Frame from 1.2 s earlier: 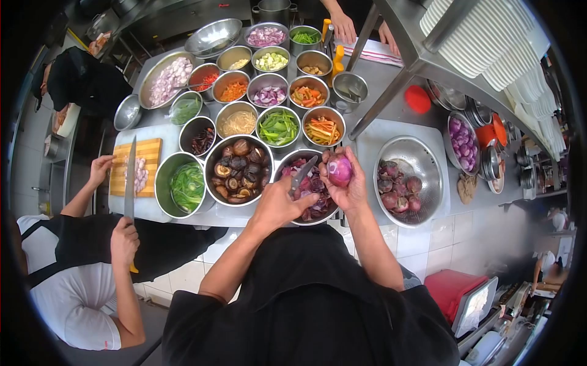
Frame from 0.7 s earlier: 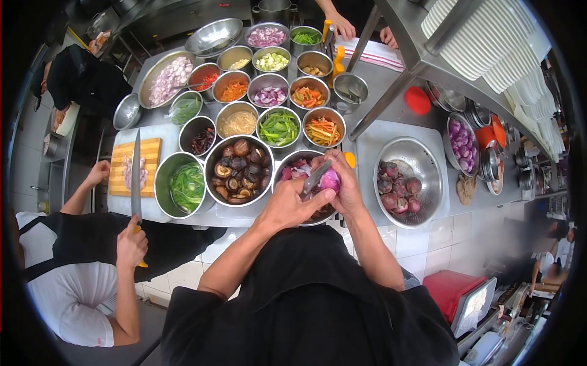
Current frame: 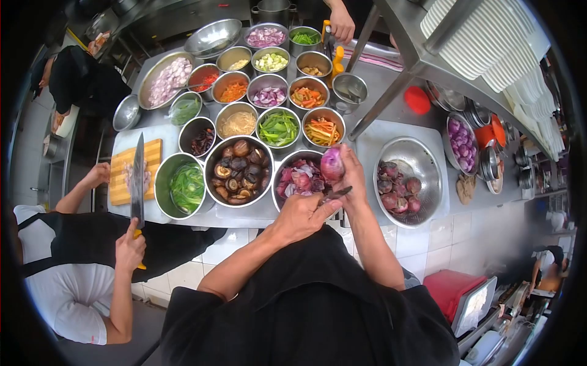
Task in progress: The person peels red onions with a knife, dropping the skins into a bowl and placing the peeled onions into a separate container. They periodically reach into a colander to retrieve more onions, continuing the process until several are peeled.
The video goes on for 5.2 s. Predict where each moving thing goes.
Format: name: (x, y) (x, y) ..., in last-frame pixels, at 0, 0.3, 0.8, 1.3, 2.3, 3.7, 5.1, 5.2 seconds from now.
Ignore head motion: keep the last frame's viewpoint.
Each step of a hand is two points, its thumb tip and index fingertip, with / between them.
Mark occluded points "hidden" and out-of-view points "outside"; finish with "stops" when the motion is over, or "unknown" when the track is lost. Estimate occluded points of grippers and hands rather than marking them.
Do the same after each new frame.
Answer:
red onion: (332, 165) (345, 165) (335, 173) (332, 174) (339, 161) (330, 173) (344, 166) (343, 168)
small paring knife: (334, 196) (303, 179) (315, 176) (318, 172) (335, 197) (315, 174) (297, 175) (297, 175)
left hand: (337, 202)/(323, 205) (308, 193)/(293, 189) (332, 189)/(320, 189) (332, 178)/(320, 190) (340, 202)/(332, 206) (328, 180)/(314, 194) (300, 193)/(284, 189) (304, 192)/(289, 188)
right hand: (347, 142)/(335, 145) (357, 143)/(340, 148) (338, 147)/(324, 154) (335, 147)/(321, 156) (361, 142)/(340, 149) (334, 150)/(320, 157) (356, 146)/(338, 156) (355, 147)/(337, 156)

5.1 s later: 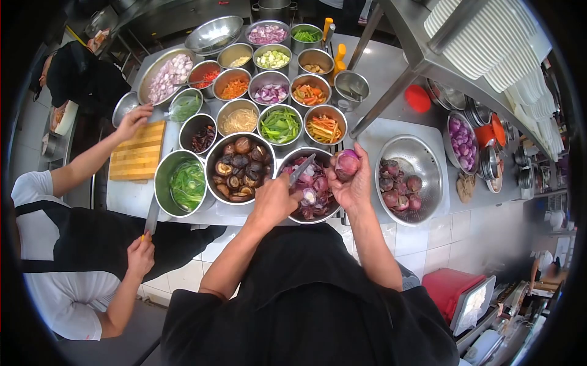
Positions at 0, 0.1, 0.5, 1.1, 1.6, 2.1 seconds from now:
red onion: (347, 164) (346, 166) (340, 169) (333, 172) (340, 163) (342, 169)
small paring knife: (299, 172) (299, 172) (319, 172) (322, 169) (322, 180) (304, 175)
left hand: (303, 190)/(286, 187) (307, 189)/(291, 186) (336, 184)/(321, 189) (331, 172)/(321, 189) (326, 188)/(315, 196) (317, 191)/(299, 192)
right hand: (359, 143)/(341, 153) (358, 144)/(340, 153) (347, 147)/(329, 153) (341, 148)/(329, 156) (360, 139)/(346, 148) (351, 145)/(335, 154)

